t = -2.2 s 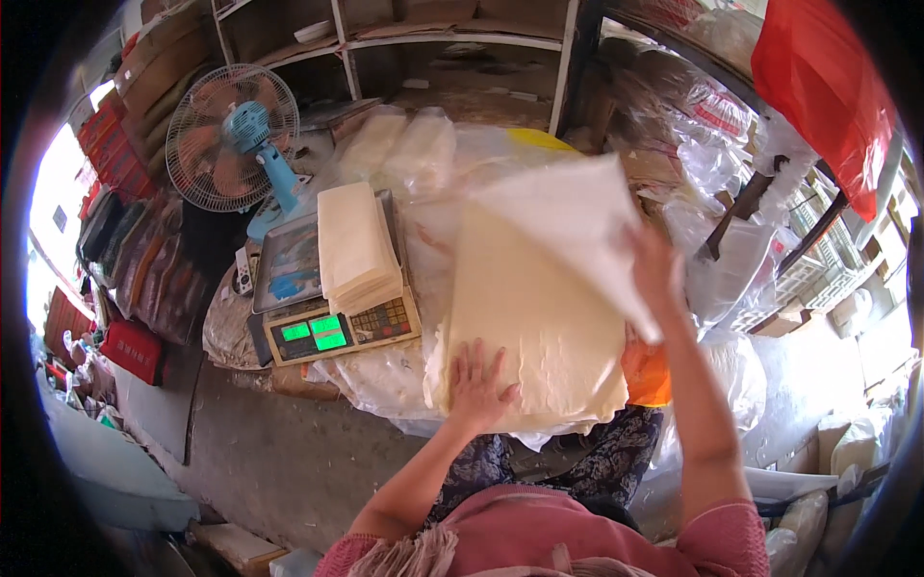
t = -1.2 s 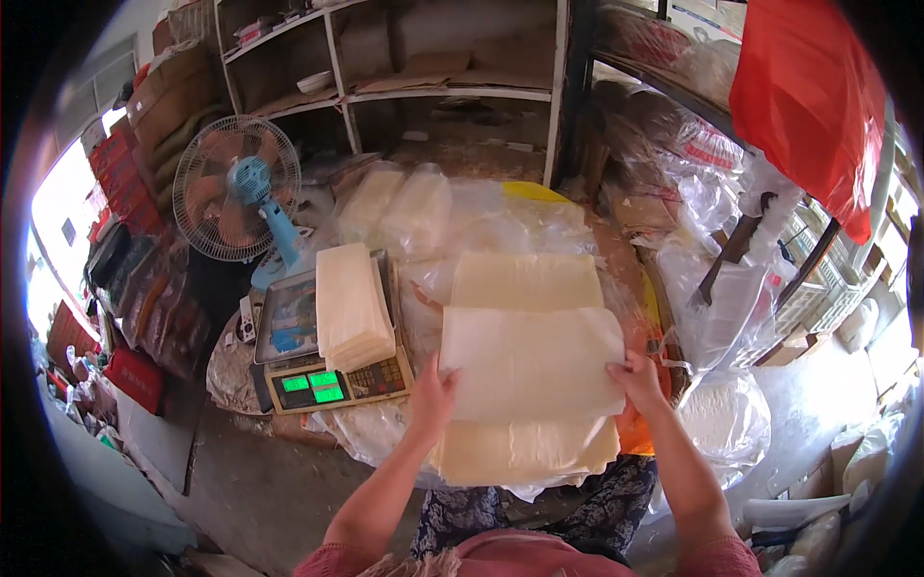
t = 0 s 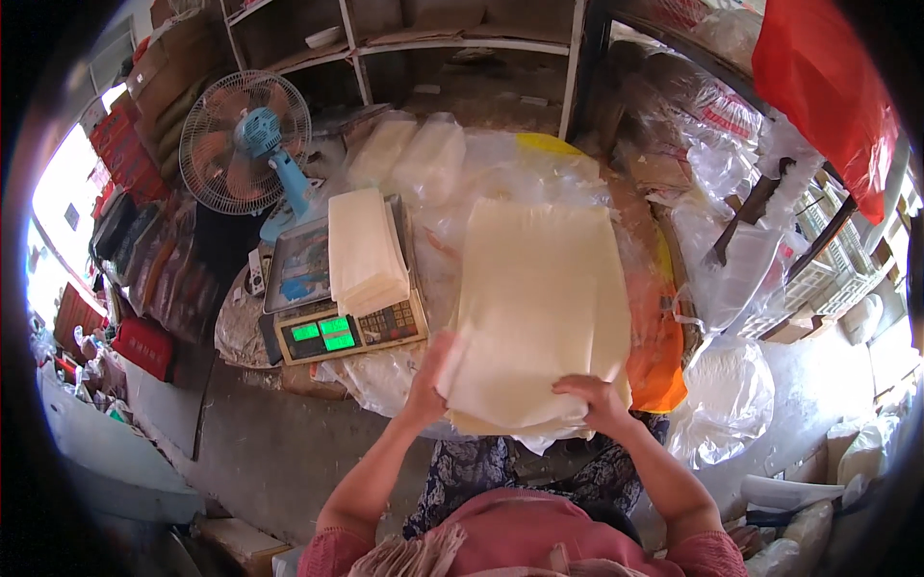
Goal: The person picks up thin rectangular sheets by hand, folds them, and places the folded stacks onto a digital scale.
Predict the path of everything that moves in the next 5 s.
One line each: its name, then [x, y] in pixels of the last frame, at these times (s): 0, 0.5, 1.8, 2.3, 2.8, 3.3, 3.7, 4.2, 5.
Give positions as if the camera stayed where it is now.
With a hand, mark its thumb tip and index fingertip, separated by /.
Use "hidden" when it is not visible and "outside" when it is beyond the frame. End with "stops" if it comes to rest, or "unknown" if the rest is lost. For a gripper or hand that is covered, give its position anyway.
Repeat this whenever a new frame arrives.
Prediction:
thin cream rectangular sheet: [520, 361] [529, 335] [361, 227] [369, 236] [362, 243] stops
thin cream rectangular sheet: hidden hidden [533, 311] [533, 311] [538, 311] [564, 272] [547, 293] [553, 310] [542, 306]
left hand: [467, 385]/[439, 337] [491, 375]/[491, 341] [346, 251]/[328, 216] [372, 284]/[359, 251] [471, 383]/[468, 357] [496, 405]/[489, 380] [493, 359]/[481, 324] [458, 330]/[458, 323] [512, 373]/[500, 335]
right hand: [575, 400]/[560, 384] [565, 365]/[581, 323] [550, 389]/[550, 366] [506, 410]/[509, 405] [503, 395]/[513, 389] [610, 286]/[626, 301] [535, 408]/[538, 400] [666, 348]/[663, 333] [609, 313]/[619, 294]

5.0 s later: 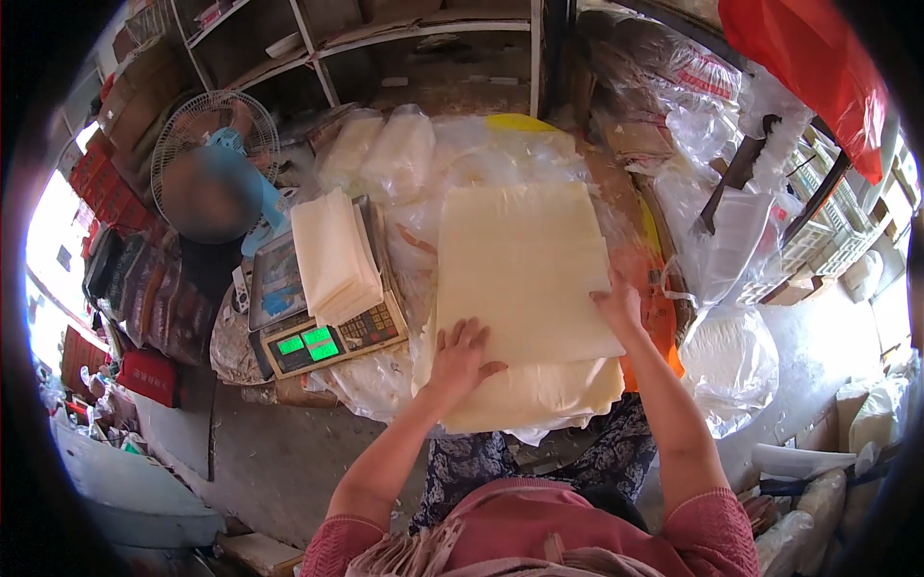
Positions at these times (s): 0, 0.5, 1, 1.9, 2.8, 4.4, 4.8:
thin cream rectangular sheet: [525, 291] [531, 293] [519, 339] [532, 302] [460, 268] [334, 249] [334, 249]
thin cream rectangular sheet: hidden hidden hidden hidden [541, 295] [541, 295] [512, 295]
left hand: [499, 365]/[483, 326] [459, 354]/[462, 330] [466, 371]/[459, 344] [489, 314]/[469, 290] [450, 333]/[416, 290] [411, 357]/[389, 326] [497, 397]/[495, 383]
right hand: [597, 293]/[606, 271] [529, 342]/[520, 311] [573, 379]/[570, 362] [594, 316]/[601, 308] [508, 321]/[515, 280] [497, 400]/[494, 393] [508, 396]/[508, 374]

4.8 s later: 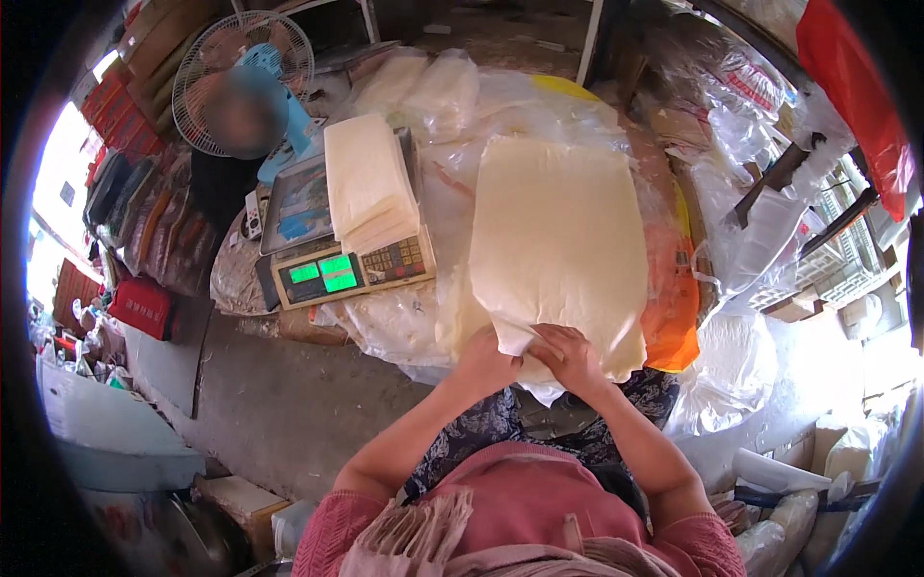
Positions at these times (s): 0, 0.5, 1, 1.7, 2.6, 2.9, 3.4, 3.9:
thin cream rectangular sheet: [557, 245] [559, 262] [603, 154] [583, 265] [605, 267] [604, 261] [600, 258] [562, 254]
left hand: [522, 350]/[520, 335] [485, 363]/[475, 356] [547, 384]/[563, 349] [597, 369]/[597, 362] [608, 368]/[606, 352] [606, 350]/[601, 344] [604, 343]/[599, 334] [598, 345]/[602, 311]
right hand: [532, 351]/[535, 328] [610, 271]/[606, 273] [652, 153]/[648, 149] [671, 326]/[667, 321] [602, 366]/[601, 362] [596, 368]/[594, 359] [605, 358]/[600, 355] [615, 362]/[610, 353]

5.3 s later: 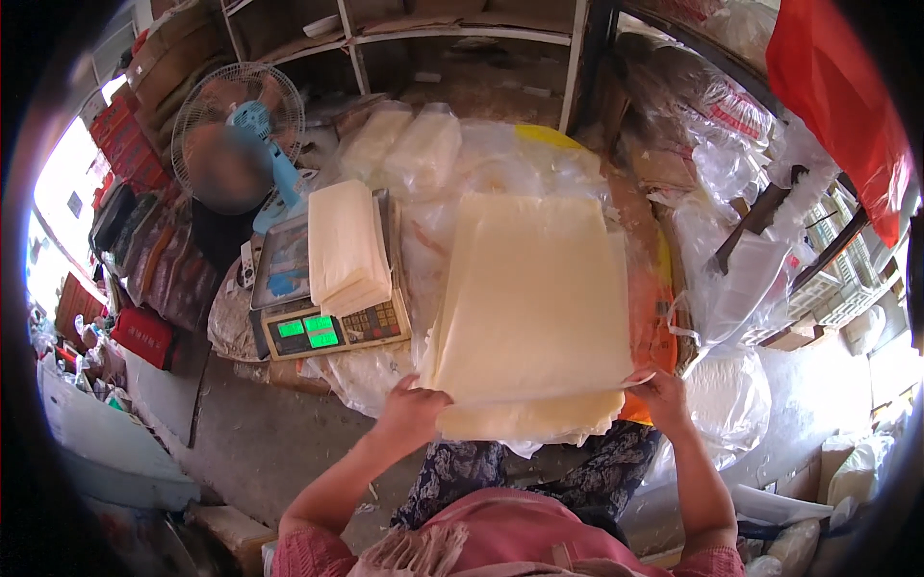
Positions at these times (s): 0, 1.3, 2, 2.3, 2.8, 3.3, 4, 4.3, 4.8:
thin cream rectangular sheet: [531, 303] [533, 290] [523, 330] [521, 328] [530, 314] [532, 308] [342, 239] stops
left hand: [444, 418]/[447, 405] [491, 359]/[487, 323] [463, 396]/[464, 361] [492, 381]/[485, 344] [479, 323]/[462, 303] [502, 327]/[477, 294] [328, 260]/[308, 233] [434, 384]/[416, 356] [497, 415]/[498, 388]
right hand: [633, 383]/[629, 379] [559, 337]/[563, 309] [569, 384]/[565, 371] [563, 359]/[579, 325] [572, 337]/[581, 324] [556, 333]/[563, 310] [551, 398]/[547, 380] [485, 422]/[477, 413] [517, 398]/[523, 371]

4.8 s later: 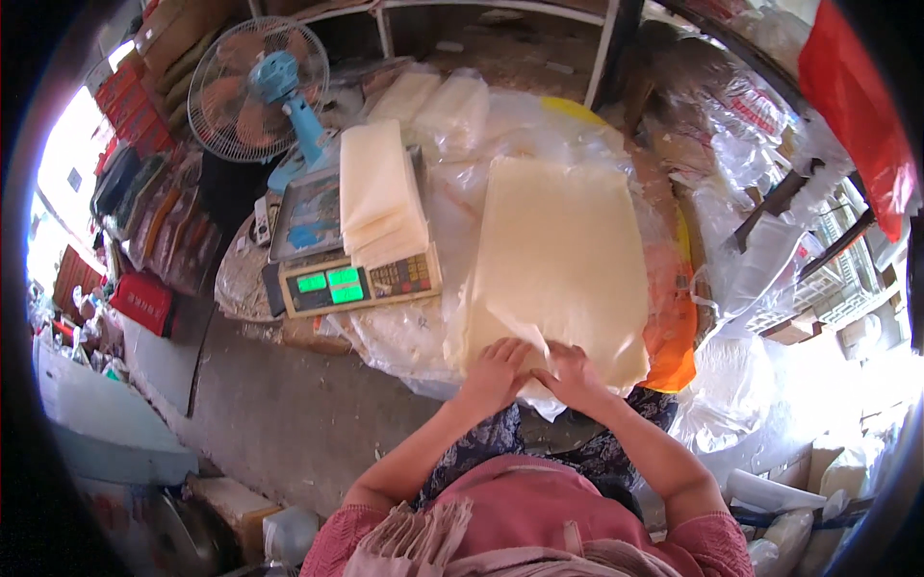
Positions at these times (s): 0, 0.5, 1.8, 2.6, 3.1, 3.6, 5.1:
thin cream rectangular sheet: [559, 267] [587, 246] [555, 258] [538, 304] [548, 292] [551, 293] [381, 181]
left hand: [526, 376]/[528, 348] [518, 365]/[513, 328] [496, 321]/[499, 293] [494, 334]/[481, 290] [486, 325]/[476, 302] [525, 295]/[515, 273] [433, 261]/[422, 230]
right hand: [547, 358]/[553, 332] [592, 351]/[578, 327] [575, 300]/[577, 275] [584, 339]/[593, 317] [596, 345]/[600, 321] [580, 308]/[592, 276] [504, 372]/[505, 372]

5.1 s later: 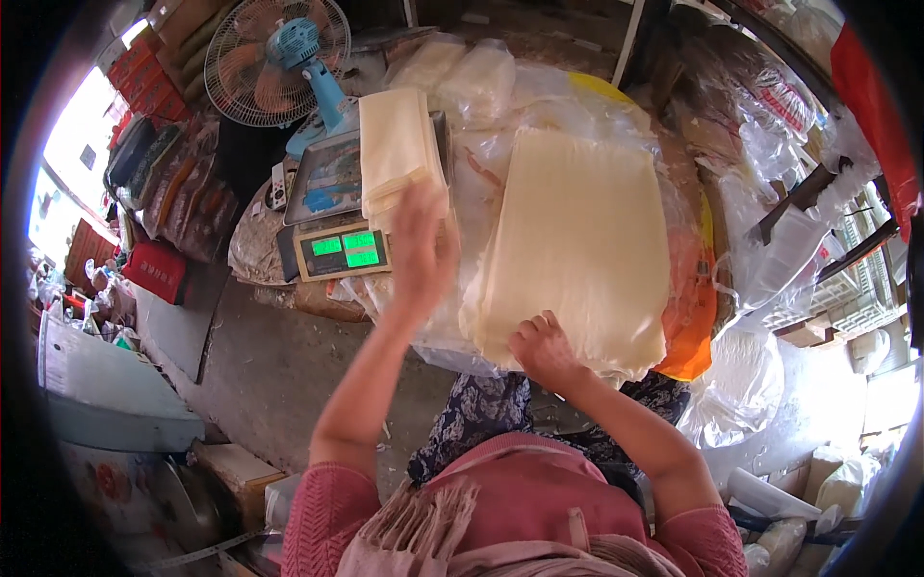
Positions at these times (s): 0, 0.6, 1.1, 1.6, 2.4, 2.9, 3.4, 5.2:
thin cream rectangular sheet: [577, 248] [580, 245] [597, 229] [613, 242] [584, 230] [599, 230] [575, 270] [437, 115]
left hand: [451, 227]/[440, 195] [486, 304]/[479, 275] [557, 344]/[552, 307] [527, 308]/[527, 278] [544, 309]/[537, 271] [515, 282]/[515, 264] [499, 328]/[509, 301] [438, 177]/[399, 125]
right hand: [519, 347]/[520, 346] [527, 319]/[526, 320] [606, 282]/[607, 265] [598, 335]/[589, 314] [621, 233]/[628, 221] [567, 280]/[562, 247] [610, 337]/[604, 324] [577, 325]/[588, 295]

